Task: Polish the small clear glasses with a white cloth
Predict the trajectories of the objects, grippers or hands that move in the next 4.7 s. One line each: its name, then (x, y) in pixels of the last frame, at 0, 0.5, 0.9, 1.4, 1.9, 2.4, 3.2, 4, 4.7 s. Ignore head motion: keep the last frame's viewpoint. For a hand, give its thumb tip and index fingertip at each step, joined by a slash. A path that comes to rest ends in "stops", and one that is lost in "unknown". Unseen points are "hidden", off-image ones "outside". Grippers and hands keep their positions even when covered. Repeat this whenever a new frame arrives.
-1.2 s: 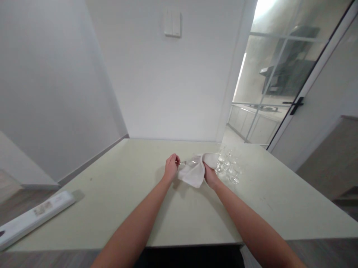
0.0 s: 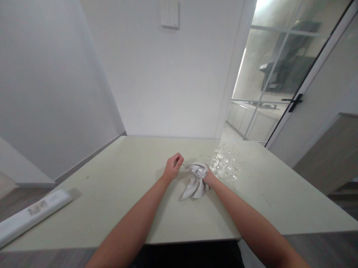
white cloth: (195, 184) (190, 178) (189, 184) (194, 179) (202, 165) (196, 177) (200, 179) (188, 178) (194, 184)
small clear stemmed glass: (193, 170) (189, 166) (192, 171) (190, 167) (195, 168) (190, 163) (193, 162) (182, 157) (183, 153)
left hand: (183, 158)/(181, 164) (187, 159)/(183, 166) (185, 158)/(180, 165) (185, 156)/(182, 162) (194, 168)/(195, 169) (189, 160)/(190, 152) (189, 159)/(192, 155) (179, 152)/(180, 146) (190, 155)/(181, 142)
right hand: (194, 172)/(193, 172) (195, 165)/(190, 162) (189, 173)/(187, 169) (199, 161)/(192, 165) (199, 163)/(200, 158) (189, 174)/(189, 173) (192, 174)/(191, 173) (193, 163)/(190, 163) (191, 175)/(188, 175)

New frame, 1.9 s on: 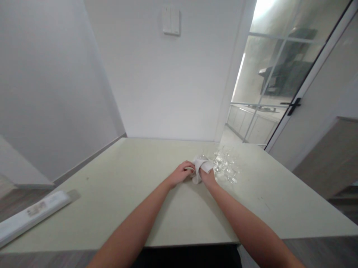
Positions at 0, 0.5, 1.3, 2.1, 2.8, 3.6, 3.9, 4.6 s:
white cloth: (201, 167) (196, 179) (200, 181) (187, 181) (193, 187) (185, 200) (185, 199) (189, 198)
small clear stemmed glass: (194, 170) (189, 165) (193, 165) (182, 159) (183, 155) (196, 164) (199, 166) hidden
left hand: (194, 171)/(194, 171) (189, 162)/(189, 155) (189, 161)/(192, 157) (179, 154)/(180, 149) (189, 157)/(181, 144) (197, 170)/(198, 160) (188, 160)/(196, 167) (194, 169)/(201, 170)
right hand: (198, 165)/(199, 160) (189, 176)/(189, 176) (191, 176)/(190, 176) (193, 166)/(190, 165) (190, 177)/(187, 177) (184, 194)/(179, 191) (185, 192)/(181, 185) (190, 185)/(191, 175)

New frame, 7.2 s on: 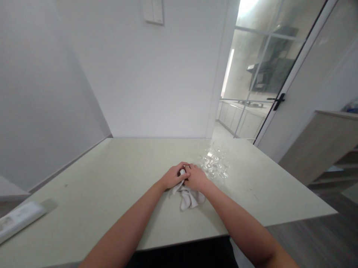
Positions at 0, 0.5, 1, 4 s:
left hand: (189, 174)/(191, 166) (195, 183)/(198, 175) (196, 182)/(198, 175) (206, 145)/(208, 144)
right hand: (185, 179)/(184, 169) (178, 186)/(173, 179) (178, 186)/(172, 179) (176, 188)/(176, 174)

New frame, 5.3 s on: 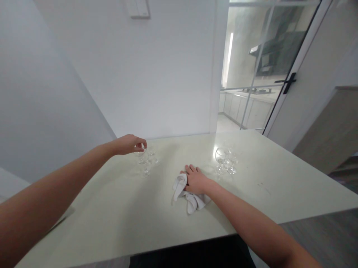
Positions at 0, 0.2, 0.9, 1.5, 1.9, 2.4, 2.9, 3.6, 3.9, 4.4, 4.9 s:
bunch of small clear glasses: (226, 162) (226, 162) (226, 162) (226, 162) (226, 162) (226, 162) (225, 162) (203, 153) (168, 151) (138, 180) (138, 179)
left hand: (145, 150)/(145, 150) (144, 151)/(144, 151) (144, 152)/(144, 151) (141, 154)/(147, 147) (148, 142)/(151, 134) (218, 143)/(226, 141) (223, 151)/(228, 155) (199, 145)/(202, 147) (166, 144)/(169, 145) (129, 171)/(136, 173) (133, 170)/(138, 172)

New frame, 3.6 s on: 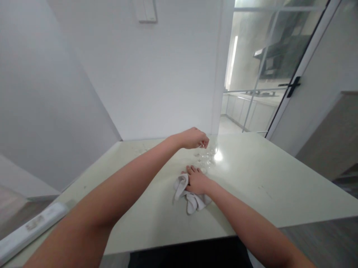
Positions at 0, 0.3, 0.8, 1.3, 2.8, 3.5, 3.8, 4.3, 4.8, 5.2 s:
white cloth: (188, 196) (188, 196) (188, 196) (188, 196) (188, 196) (193, 174) (193, 173) (197, 168) (191, 175) (190, 175)
bunch of small clear glasses: (205, 155) (172, 151) (142, 178) (141, 177) hidden (139, 178) stops
left hand: (202, 146)/(204, 149) (170, 144)/(172, 146) (134, 169)/(139, 172) (137, 169)/(141, 170) (166, 179)/(168, 174) (184, 176)/(185, 176) (183, 182)/(187, 178) (181, 176)/(181, 169) (175, 169)/(173, 168) (176, 169)/(173, 169)
right hand: (184, 188)/(182, 173) (184, 188)/(182, 173) (184, 188)/(182, 174) (183, 188)/(182, 174) (183, 187)/(182, 174) (198, 154)/(184, 162) (205, 154)/(188, 162) (204, 152)/(192, 154) (186, 168)/(178, 174) (186, 169)/(180, 175)

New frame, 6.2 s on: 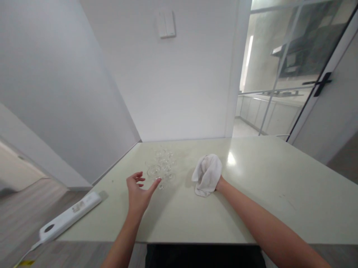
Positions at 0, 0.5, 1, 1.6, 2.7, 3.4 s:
small clear stemmed glass: (153, 175) (151, 177) (203, 172) (200, 172) (204, 179) (210, 200)
left hand: (158, 179)/(141, 172) (158, 181)/(147, 172) (205, 178)/(203, 165) (198, 172)/(197, 171) (195, 166)/(197, 169) (202, 174)/(204, 165)
right hand: (208, 164)/(203, 168) (210, 162)/(205, 165) (206, 162)/(202, 165) (209, 159)/(206, 162) (209, 158)/(205, 161) (200, 165)/(194, 167)

